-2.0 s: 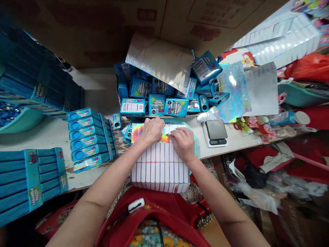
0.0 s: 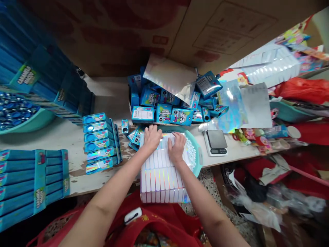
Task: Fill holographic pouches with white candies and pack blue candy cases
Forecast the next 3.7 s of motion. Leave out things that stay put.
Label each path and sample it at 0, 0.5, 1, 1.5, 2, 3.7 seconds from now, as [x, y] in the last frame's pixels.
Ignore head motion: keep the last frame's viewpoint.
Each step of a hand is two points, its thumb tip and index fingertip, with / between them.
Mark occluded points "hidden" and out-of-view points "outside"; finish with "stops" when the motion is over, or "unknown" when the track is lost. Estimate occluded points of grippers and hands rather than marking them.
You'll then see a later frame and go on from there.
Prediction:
holographic sticker strip: hidden [166, 136] [167, 140] [171, 144] [88, 156] hidden
left hand: [163, 136]/[161, 134] [166, 137]/[164, 137] [165, 133]/[163, 137] [167, 139]/[167, 131] [79, 160]/[82, 154] unknown
right hand: [171, 139]/[172, 134] [169, 135]/[168, 137] [168, 142]/[166, 140] [179, 142]/[182, 143] [97, 151]/[103, 150] unknown

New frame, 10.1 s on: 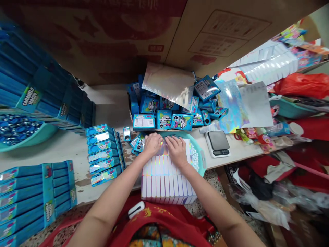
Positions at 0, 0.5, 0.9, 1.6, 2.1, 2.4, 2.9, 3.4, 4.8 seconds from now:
holographic sticker strip: hidden [165, 142] [164, 143] [175, 152] [113, 162] [93, 162] [92, 152] [100, 147] [100, 147]
left hand: [162, 138]/[161, 142] [161, 139]/[162, 143] [162, 139]/[162, 142] [164, 142]/[168, 136] [103, 167]/[106, 164] [78, 169]/[85, 168] [79, 155]/[81, 152] [83, 158]/[85, 152] [161, 138]/[161, 143]
right hand: [167, 145]/[165, 139] [167, 148]/[166, 142] [166, 147]/[164, 140] [183, 154]/[184, 154] [113, 162]/[118, 161] [93, 160]/[98, 160] [94, 148]/[98, 149] [108, 146]/[111, 141] [167, 146]/[166, 138]

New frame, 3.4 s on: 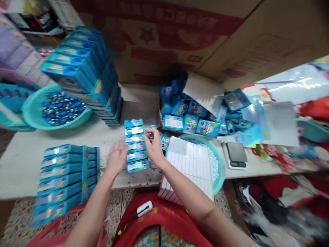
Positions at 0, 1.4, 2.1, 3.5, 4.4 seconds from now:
holographic sticker sheet: [189, 169] [195, 172] [195, 172] [194, 168] [198, 172]
holographic sticker strip: hidden [189, 143] [204, 148] [135, 130] [135, 129]
left hand: [128, 144]/[125, 140] [189, 139]/[187, 144] [188, 138]/[189, 137] [129, 138]/[128, 136] [181, 137]/[181, 139]
right hand: [148, 138]/[150, 134] [194, 147]/[193, 139] [215, 148]/[215, 149] [145, 129]/[145, 126] [187, 142]/[187, 136]

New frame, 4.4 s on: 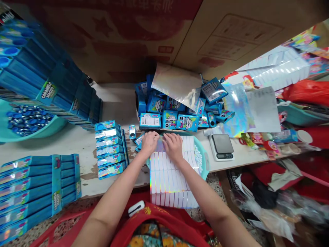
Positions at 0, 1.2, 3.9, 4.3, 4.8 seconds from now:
holographic sticker strip: [161, 139] [169, 147] hidden hidden hidden
left hand: [157, 136]/[159, 138] [157, 135]/[157, 133] [105, 161]/[107, 155] [155, 139]/[155, 135] [154, 135]/[155, 138]
right hand: [164, 140]/[164, 134] [176, 145]/[177, 146] [155, 145]/[153, 141] [160, 139]/[161, 136] [160, 140]/[157, 136]

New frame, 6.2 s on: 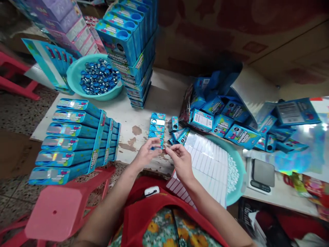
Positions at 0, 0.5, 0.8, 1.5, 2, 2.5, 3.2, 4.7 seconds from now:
holographic sticker sheet: [202, 172] [202, 172] [202, 172] [199, 173] [201, 173] [197, 167] [197, 165] [196, 168]
holographic sticker strip: [162, 148] [151, 148] [153, 148] [153, 147] [153, 147] [153, 147] [153, 147] hidden
holographic sticker strip: hidden hidden hidden hidden [194, 136] [206, 144] [152, 141] [157, 140]
left hand: [161, 149]/[160, 144] [145, 148]/[147, 147] [143, 146]/[143, 145] [195, 135]/[196, 129] [194, 130]/[194, 132] [190, 129]/[190, 128] [147, 139]/[148, 138] [188, 130]/[187, 134]
right hand: [167, 149]/[170, 151] [157, 148]/[157, 149] [157, 147]/[163, 147] [202, 140]/[205, 135] [197, 137]/[199, 131] [213, 144]/[212, 144] [158, 140]/[158, 141] [194, 135]/[196, 129]

